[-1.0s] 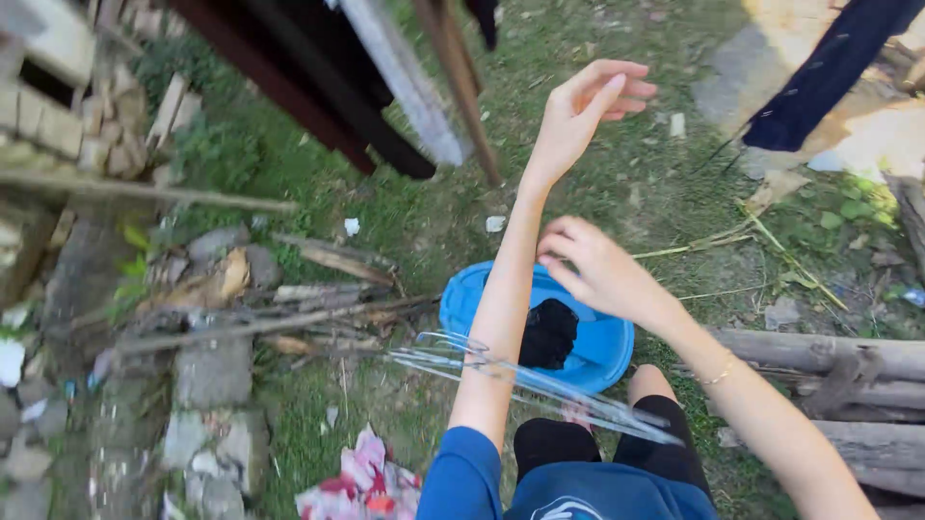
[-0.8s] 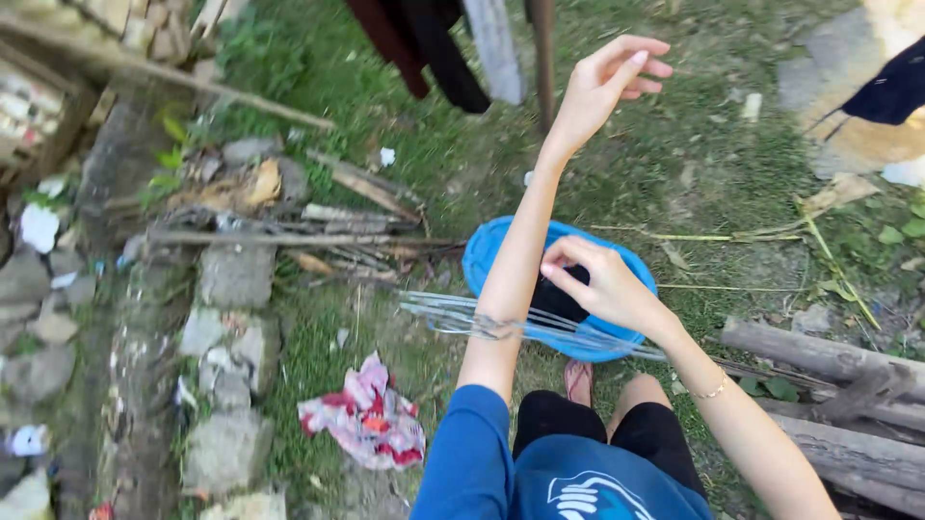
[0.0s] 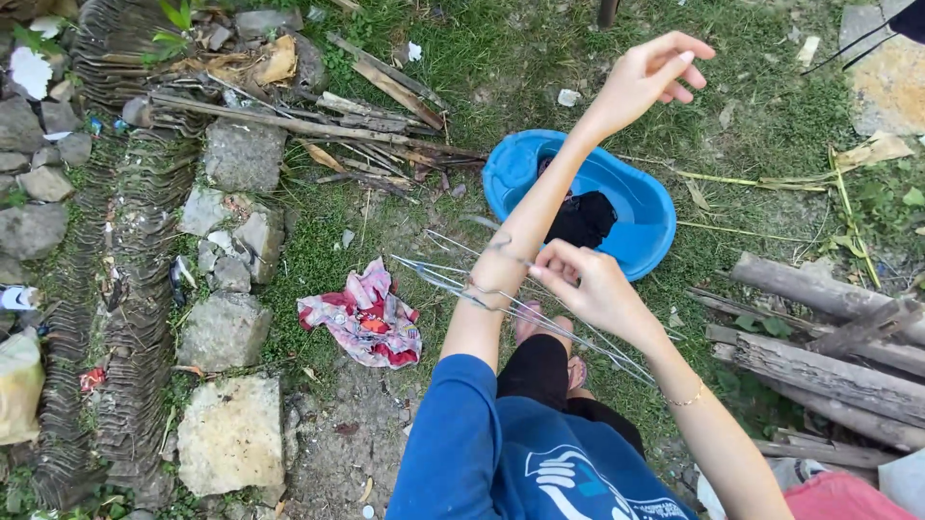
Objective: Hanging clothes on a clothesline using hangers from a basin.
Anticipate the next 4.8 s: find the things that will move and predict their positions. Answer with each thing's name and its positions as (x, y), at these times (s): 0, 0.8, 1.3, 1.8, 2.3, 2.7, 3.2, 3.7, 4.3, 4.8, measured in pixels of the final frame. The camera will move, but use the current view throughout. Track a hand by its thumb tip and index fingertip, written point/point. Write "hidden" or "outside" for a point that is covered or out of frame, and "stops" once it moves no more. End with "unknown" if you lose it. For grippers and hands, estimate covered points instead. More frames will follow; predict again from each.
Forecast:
bunch of wire hangers: (499, 303) (431, 274) (469, 323) (472, 309) (472, 243) (490, 224) (480, 236) (471, 288) (515, 296) (478, 292)
single wire hanger: (528, 274) (646, 126) (626, 185) (594, 207) (551, 196) (545, 200) (565, 198) (596, 181) (554, 252) (519, 244)
black garment: (584, 221) (584, 221) (584, 221) (584, 221) (584, 221) (584, 221) (668, 191) (894, 115) (823, 173) (731, 130)
left hand: (686, 59)/(708, 53) (682, 154)/(706, 163) (630, 179)/(620, 157) (604, 201)/(597, 197) (573, 204)/(569, 200) (569, 199)/(564, 196) (580, 202)/(579, 184) (574, 153)/(590, 142) (673, 215)/(709, 124) (635, 145)/(633, 123)
right hand: (533, 280)/(539, 274) (637, 184)/(639, 173) (637, 194)/(643, 190) (603, 210)/(608, 204) (617, 229)/(621, 223) (581, 262)/(594, 234) (616, 240)/(628, 242) (674, 199)/(701, 203) (739, 155)/(773, 161) (655, 140)/(682, 112)

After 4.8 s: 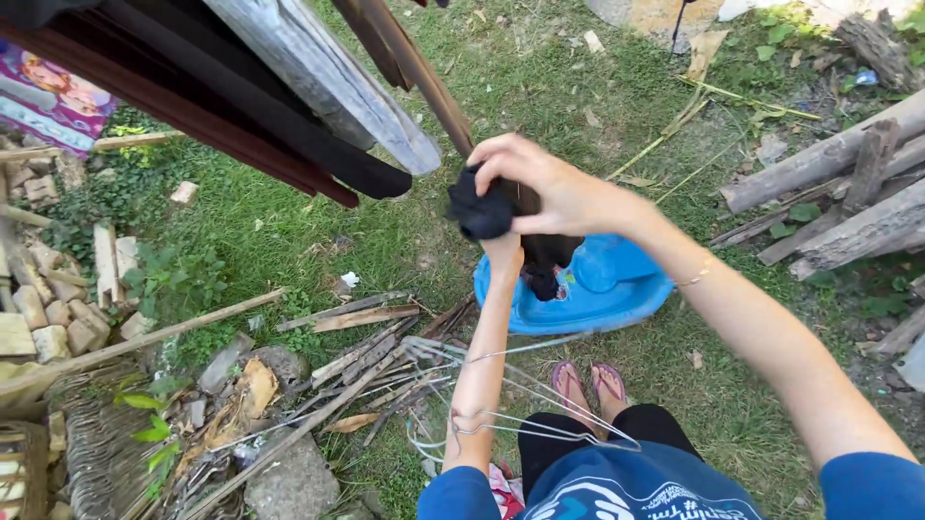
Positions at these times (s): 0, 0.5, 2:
bunch of wire hangers: (499, 426) (487, 439) (731, 380)
single wire hanger: (499, 354) (470, 397) (820, 375)
black garment: (499, 214) (427, 242) outside
left hand: (516, 210)/(502, 197) (394, 222)/(397, 194) outside
right hand: (502, 219)/(499, 189) (481, 221)/(473, 190) outside

